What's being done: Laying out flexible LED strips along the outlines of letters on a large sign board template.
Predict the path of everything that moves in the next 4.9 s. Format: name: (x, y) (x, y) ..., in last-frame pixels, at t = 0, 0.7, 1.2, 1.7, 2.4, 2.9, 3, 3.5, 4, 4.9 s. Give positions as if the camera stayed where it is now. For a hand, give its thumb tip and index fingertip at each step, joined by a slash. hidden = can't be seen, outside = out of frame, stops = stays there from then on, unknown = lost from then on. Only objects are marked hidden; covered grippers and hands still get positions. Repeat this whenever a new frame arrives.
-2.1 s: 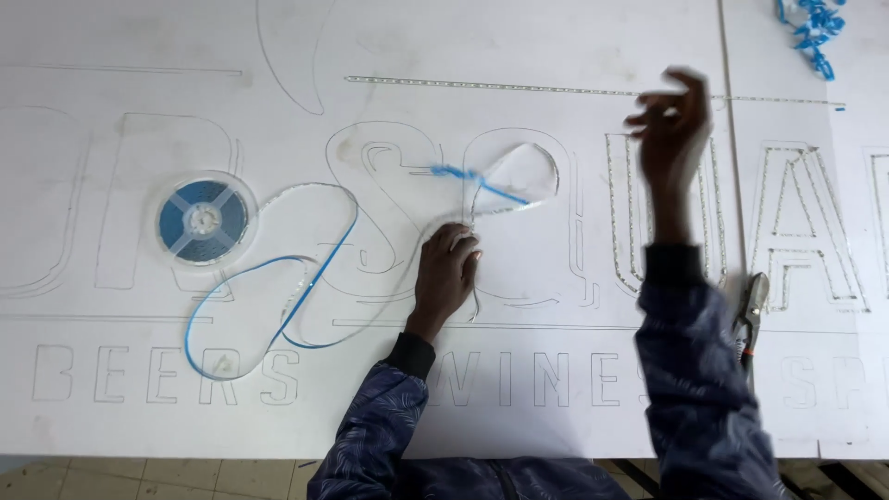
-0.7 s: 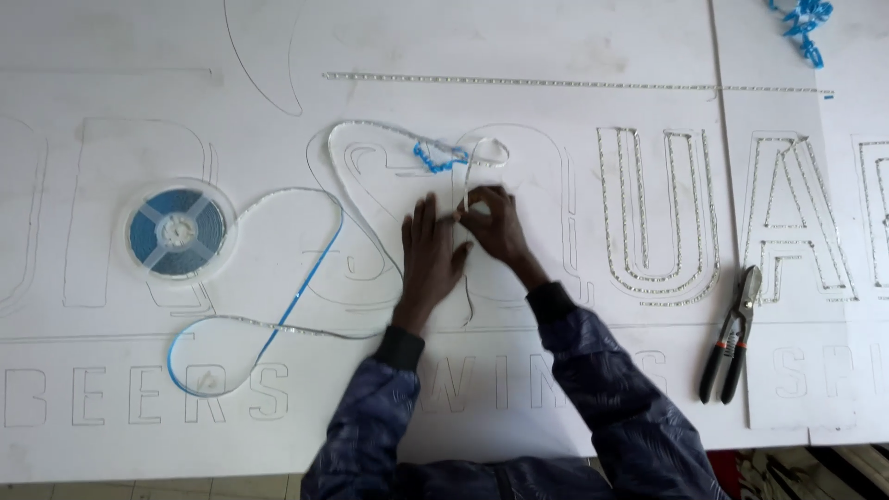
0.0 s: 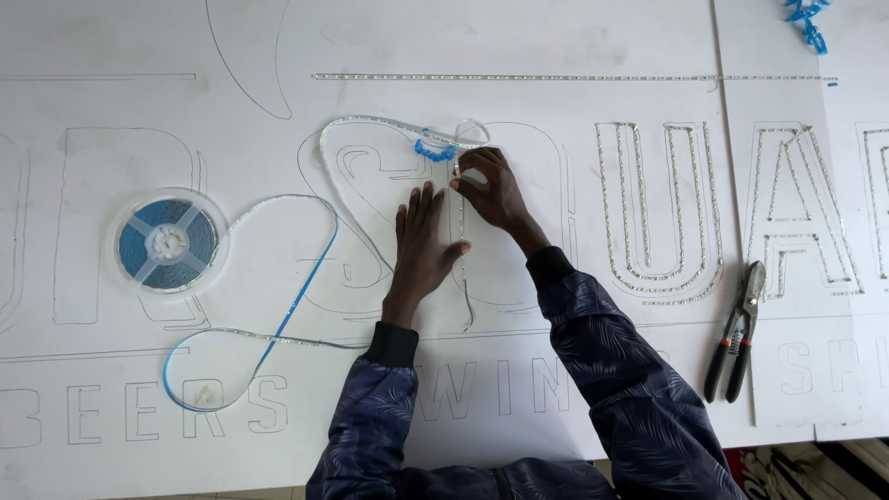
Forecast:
flexible LED strip with blue backing: (457, 174) (453, 173) (452, 173) (454, 168) (453, 151) (458, 132) (457, 131) (474, 133) (491, 159) (465, 146)
left hand: (471, 245)/(444, 192) (473, 250)/(447, 198) (467, 254)/(468, 219) (476, 271)/(465, 238) (456, 166)/(453, 161) (454, 151)/(453, 148) (452, 150)/(454, 147) (447, 154)/(456, 153) (442, 157)/(456, 153) (470, 162)/(461, 149)
right hand: (447, 181)/(458, 176) (448, 173)/(460, 173) (446, 175)/(458, 174) (446, 168)/(456, 155) (450, 149)/(457, 129) (462, 137)/(473, 119) (461, 134)/(475, 112) (600, 52)/(625, 29) (769, 205)/(808, 180) (470, 133)/(467, 131)

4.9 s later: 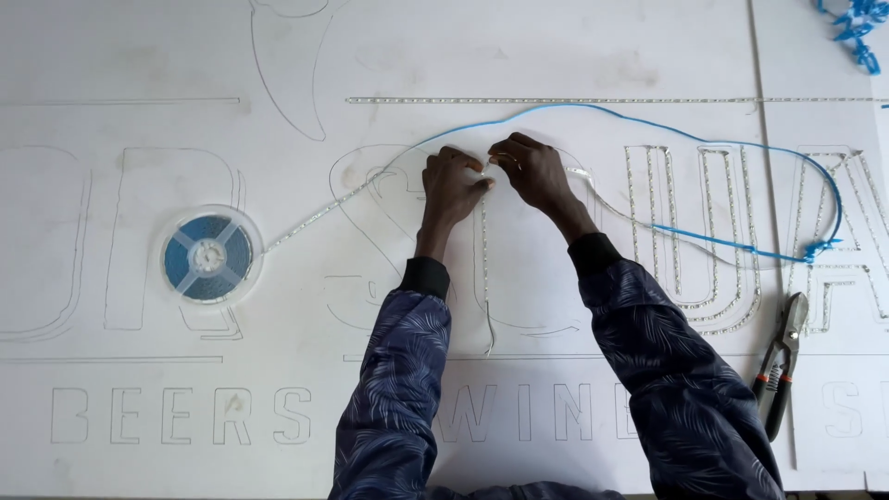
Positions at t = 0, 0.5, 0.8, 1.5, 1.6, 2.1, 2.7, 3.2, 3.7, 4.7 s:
flexible LED strip with blue backing: (486, 168) (494, 164) (492, 162) (495, 160) (496, 159) (497, 156) (508, 149) (517, 145) (541, 143) (569, 149)
left hand: (491, 183)/(483, 171) (484, 172)/(483, 170) (481, 171)/(483, 170) (479, 176)/(486, 172) (479, 180)/(485, 174) (490, 179)/(493, 162) (498, 173)/(497, 157) (515, 173)/(510, 150) (536, 182)/(524, 151) (558, 184)/(552, 152)
right hand: (492, 156)/(490, 153) (514, 159)/(503, 160) (511, 156)/(503, 158) (515, 150)/(506, 156) (515, 150)/(505, 158) (517, 153)/(507, 158) (537, 153)/(519, 148) (531, 148)/(520, 151) (562, 153)/(549, 146) (584, 163)/(579, 142)

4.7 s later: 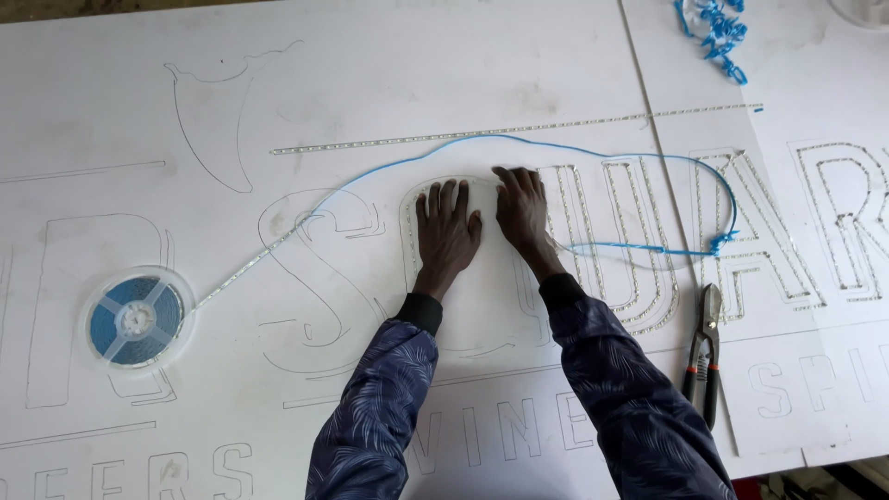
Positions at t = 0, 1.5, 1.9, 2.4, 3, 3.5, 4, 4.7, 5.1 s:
flexible LED strip with blue backing: (483, 178) (498, 192) (499, 194) (501, 188) (498, 189) (498, 186) (497, 173) (504, 181) (497, 185)
left hand: (477, 211)/(467, 182) (492, 209)/(484, 184) (494, 207)/(482, 178) (496, 205)/(488, 181) (505, 215)/(489, 182) (509, 217)/(492, 182) (506, 202)/(495, 169) (512, 204)/(499, 177) (498, 205)/(495, 184)
right hand: (502, 188)/(493, 170) (507, 200)/(508, 187) (507, 207)/(511, 205) (521, 207)/(510, 195) (521, 214)/(505, 194) (521, 211)/(505, 192) (500, 199)/(502, 179) (520, 198)/(510, 190) (511, 200)/(502, 192)

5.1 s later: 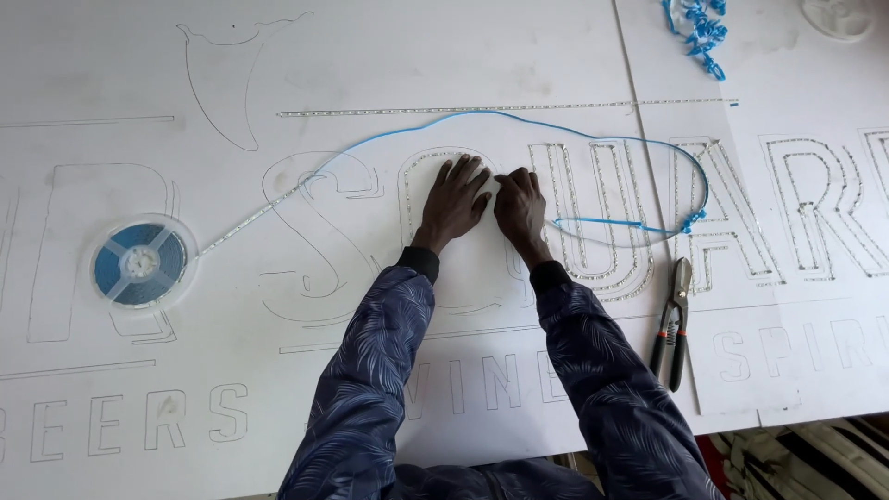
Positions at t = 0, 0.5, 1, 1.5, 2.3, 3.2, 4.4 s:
flexible LED strip with blue backing: (492, 172) (487, 183) (490, 197) (490, 212) (499, 211) (499, 208) (501, 216)
right hand: (505, 188)/(496, 179) (492, 197)/(490, 190) (493, 213)/(491, 205) (495, 230)/(491, 220) (504, 231)/(499, 221) (503, 232)/(499, 221) (509, 236)/(501, 225)

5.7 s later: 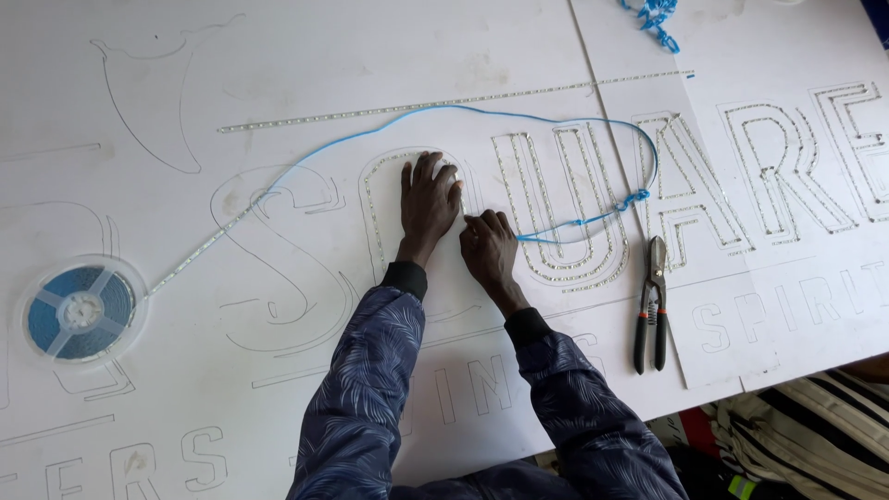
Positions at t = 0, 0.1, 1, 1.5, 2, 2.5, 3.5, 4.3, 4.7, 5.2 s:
flexible LED strip with blue backing: (464, 210) (464, 211) (467, 215) (471, 237) (472, 258) (483, 259) (487, 298) (481, 304) (483, 315) (484, 302)
left hand: (461, 181)/(455, 170) (461, 182)/(454, 169) (470, 206)/(462, 180) (471, 223)/(461, 181) (474, 228)/(459, 184) (471, 244)/(465, 201) (475, 277)/(470, 245) (486, 329)/(483, 304) (483, 328)/(481, 304) (489, 323)/(483, 307)
right hand: (473, 229)/(465, 220) (472, 229)/(465, 220) (469, 239)/(466, 217) (471, 270)/(473, 246) (484, 293)/(474, 279) (767, 344)/(759, 323) (505, 323)/(504, 317) (485, 360)/(478, 353) (511, 352)/(505, 345) (486, 304)/(489, 291)

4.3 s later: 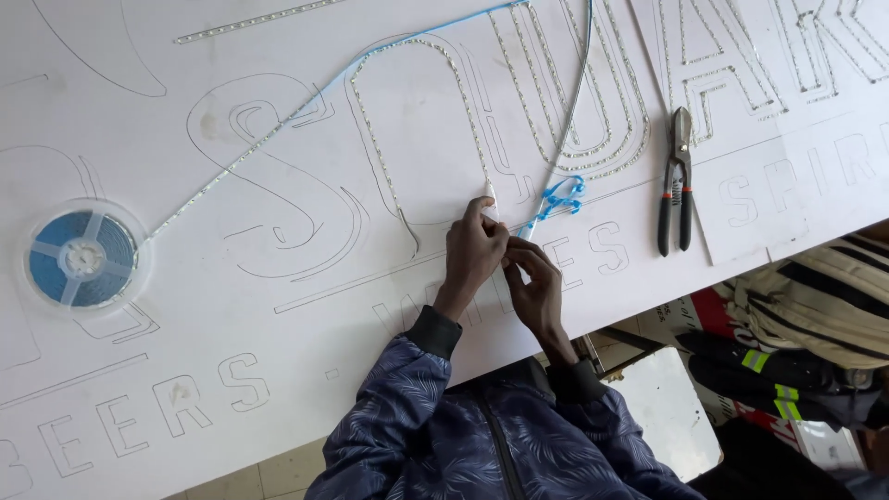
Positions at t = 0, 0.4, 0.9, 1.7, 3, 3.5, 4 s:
flexible LED strip with blue backing: (493, 201) (496, 212) (495, 200) (490, 184) (504, 175) (519, 178) (520, 179)
left hand: (501, 228)/(494, 203) (497, 228)/(492, 204) (504, 220)/(495, 206) (487, 183)/(490, 182) (505, 178)/(493, 150) (510, 177)/(501, 161) (509, 172)/(511, 177)
right hand: (504, 258)/(496, 252) (530, 245)/(523, 239) (498, 201)/(499, 189) (508, 201)/(492, 193) (514, 176)/(514, 171) (533, 183)/(531, 180) (530, 187)/(523, 184)

